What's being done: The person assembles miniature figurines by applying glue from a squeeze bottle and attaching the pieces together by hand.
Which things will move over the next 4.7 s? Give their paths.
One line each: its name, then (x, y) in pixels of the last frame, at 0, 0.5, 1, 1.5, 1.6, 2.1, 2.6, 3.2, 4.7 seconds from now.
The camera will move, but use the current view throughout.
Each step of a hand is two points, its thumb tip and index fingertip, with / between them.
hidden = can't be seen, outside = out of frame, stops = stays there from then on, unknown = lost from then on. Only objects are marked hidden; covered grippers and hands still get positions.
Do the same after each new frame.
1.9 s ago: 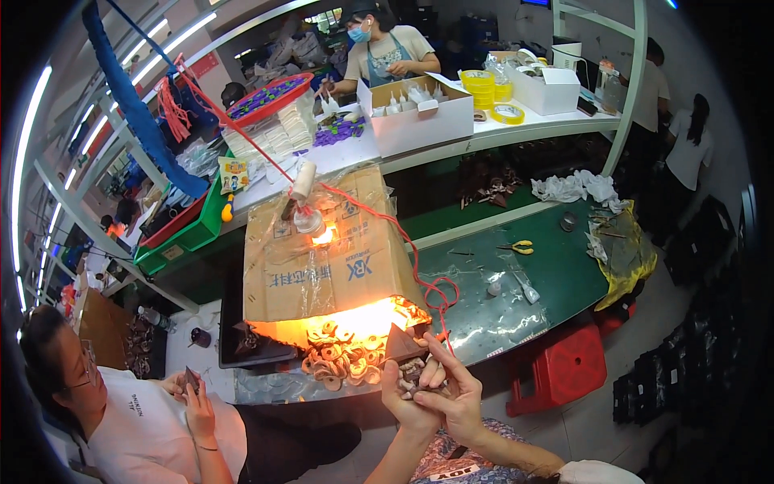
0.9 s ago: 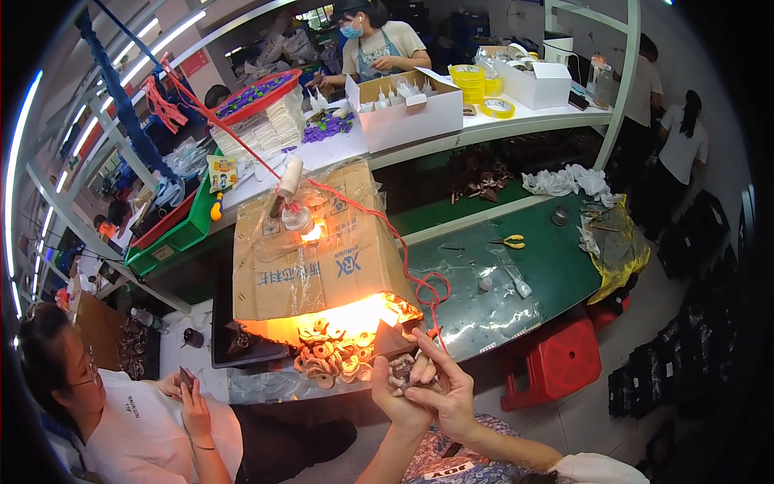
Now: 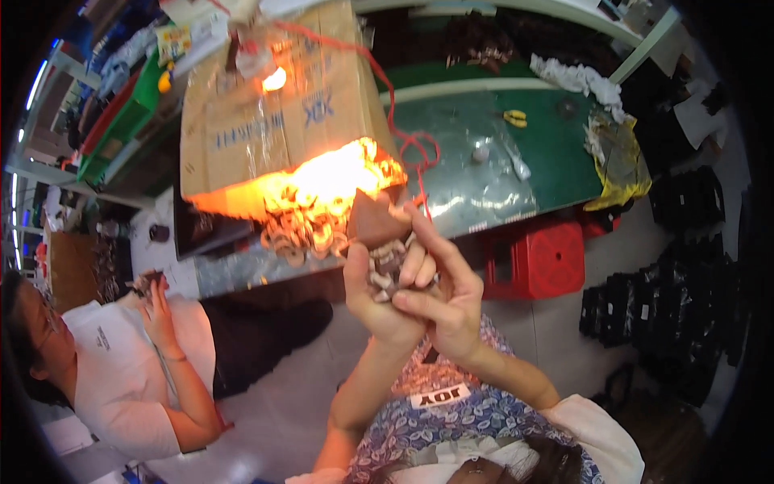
figurine with brown pyramid helmet: (381, 240) (381, 260) (382, 258) (383, 259) (383, 258) (382, 261) (382, 264) (406, 269) (337, 224)
left hand: (340, 247)/(399, 212) (342, 263)/(382, 211) (340, 263)/(380, 210) (342, 268)/(381, 209) (341, 268)/(381, 209) (336, 271)/(386, 211) (340, 262)/(385, 215) (392, 268)/(409, 251) (346, 237)/(321, 212)
right hand: (397, 302)/(413, 223) (407, 312)/(416, 235) (409, 312)/(417, 236) (410, 312)/(420, 238) (410, 313)/(421, 237) (410, 319)/(419, 241) (414, 324)/(417, 239) (413, 316)/(428, 240) (366, 241)/(368, 227)

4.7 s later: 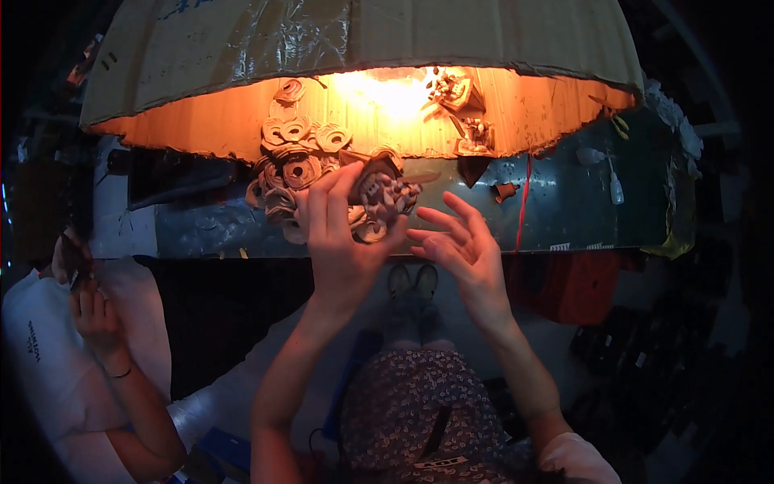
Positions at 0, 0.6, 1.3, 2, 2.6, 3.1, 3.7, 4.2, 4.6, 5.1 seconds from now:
figurine with brown pyramid helmet: (385, 190) (408, 253) (421, 225) (408, 210) (416, 207) (420, 206) (419, 208) (419, 209) (421, 208) (336, 260)
white glue squeeze bottle: (589, 156) (589, 156) (578, 183) (504, 307) (512, 310) (514, 310) (517, 316) (516, 317) (524, 321) (578, 163)
left hand: (393, 214)/(361, 163) (350, 239)/(392, 205) (418, 284)/(402, 172) (412, 274)/(388, 153) (409, 279)/(396, 150) (417, 276)/(396, 150) (413, 280)/(392, 149) (413, 281)/(391, 151) (418, 278)/(396, 152) (351, 322)/(318, 223)
right hand: (436, 237)/(438, 209) (440, 292)/(439, 257) (576, 185)/(578, 169) (490, 341)/(496, 289) (484, 342)/(504, 292) (488, 340)/(507, 292) (492, 343)/(512, 298) (492, 343)/(512, 301) (504, 345)/(519, 304) (569, 169)/(581, 154)

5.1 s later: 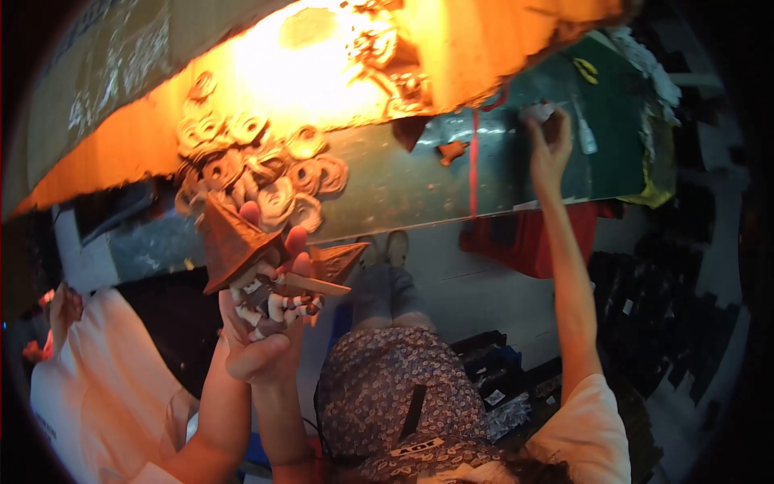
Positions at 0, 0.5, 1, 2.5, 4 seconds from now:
figurine with brown pyramid helmet: (254, 269) (214, 329) (248, 326) (298, 256) (316, 259)
white glue squeeze bottle: (541, 113) (534, 98) stops
second figurine with brown pyramid helmet: (333, 263) (317, 281) (638, 66) hidden hidden
left hand: (278, 336)/(234, 229) (252, 402)/(203, 320) (270, 381)/(237, 294) (242, 259)/(301, 232) (266, 253)/(323, 241)
right hand: (530, 120)/(543, 102) (336, 291)/(346, 235) (652, 62)/(633, 61) (338, 308)/(332, 276) (351, 317)/(344, 286)

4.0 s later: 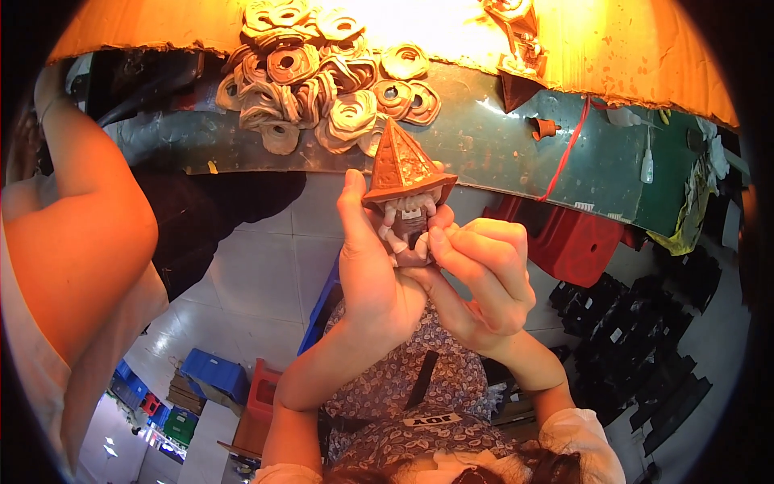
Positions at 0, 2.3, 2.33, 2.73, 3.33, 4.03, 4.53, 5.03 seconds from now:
figurine with brown pyramid helmet: (406, 194) (441, 161) (443, 165) (445, 189) (406, 127) (424, 127) (428, 139) (436, 140)
white glue squeeze bottle: (623, 116) (623, 116) (623, 116) (623, 116) (627, 132) (541, 281) (547, 292) (556, 293)
left hand: (342, 171)/(417, 175) (392, 203)/(396, 149) (393, 207)/(393, 146) (399, 188)/(446, 152) (336, 126)/(403, 95) (350, 126)/(445, 99) (353, 134)/(459, 97) (370, 135)/(455, 85)
right hand: (423, 271)/(440, 235) (489, 141)/(464, 116) (489, 145)/(462, 121) (488, 171)/(463, 149) (614, 127)/(621, 115) (513, 306)/(528, 253) (521, 312)/(535, 262) (529, 311)/(542, 269)

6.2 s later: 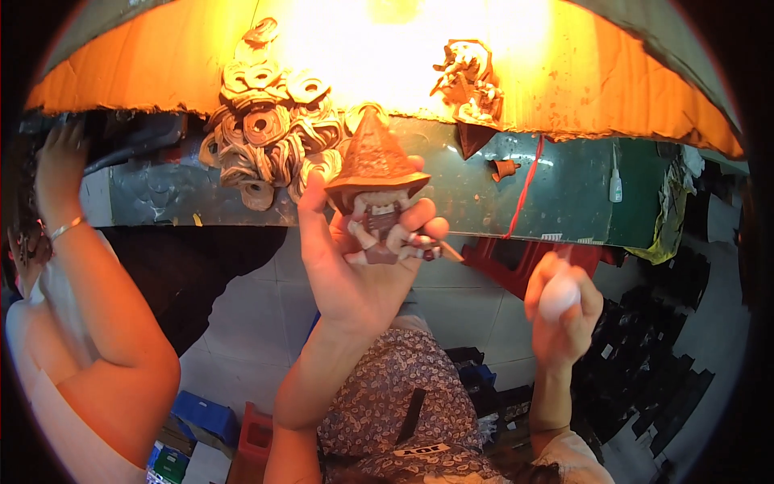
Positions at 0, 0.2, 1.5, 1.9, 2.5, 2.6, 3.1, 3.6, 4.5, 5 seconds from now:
figurine with brown pyramid helmet: (377, 190) (368, 189) (385, 203) (386, 209) (386, 211) (385, 212) (381, 209) (382, 211) (383, 216) (391, 225)
white glue squeeze bottle: (560, 293) (603, 209) (593, 138) stops
left hand: (302, 176)/(410, 160) (291, 170)/(391, 156) (328, 189)/(392, 190) (336, 194)/(394, 198) (341, 197)/(391, 199) (342, 197)/(391, 199) (342, 196)/(384, 198) unknown
right hand: (576, 308)/(542, 275) (595, 216)/(598, 190) (409, 263)/(423, 240) (420, 279)/(426, 247) (415, 292)/(423, 253) (415, 292)/(423, 254) (416, 285)/(420, 251) unknown

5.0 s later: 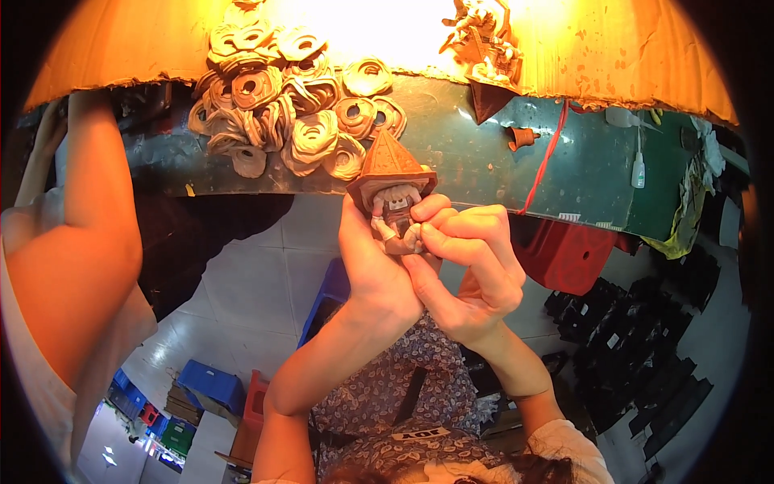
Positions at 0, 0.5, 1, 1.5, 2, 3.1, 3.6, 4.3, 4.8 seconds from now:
figurine with brown pyramid helmet: (393, 194) (392, 194) (394, 194) (396, 193) (399, 190) (398, 188) (544, 251) (480, 234) (417, 220)
left hand: (347, 183)/(404, 179) (360, 187)/(413, 177) (365, 187)/(417, 173) (368, 188)/(415, 175) (369, 187)/(417, 173) (359, 180)/(425, 168) (513, 268)/(507, 224) outside (432, 271)/(390, 202)
right hand: (416, 254)/(427, 232) (418, 260)/(432, 245) (419, 262)/(430, 247) (421, 262)/(433, 246) (421, 258)/(439, 248) (411, 260)/(440, 210) (541, 288)/(551, 235) (651, 250)/(646, 211) (461, 215)/(461, 176)

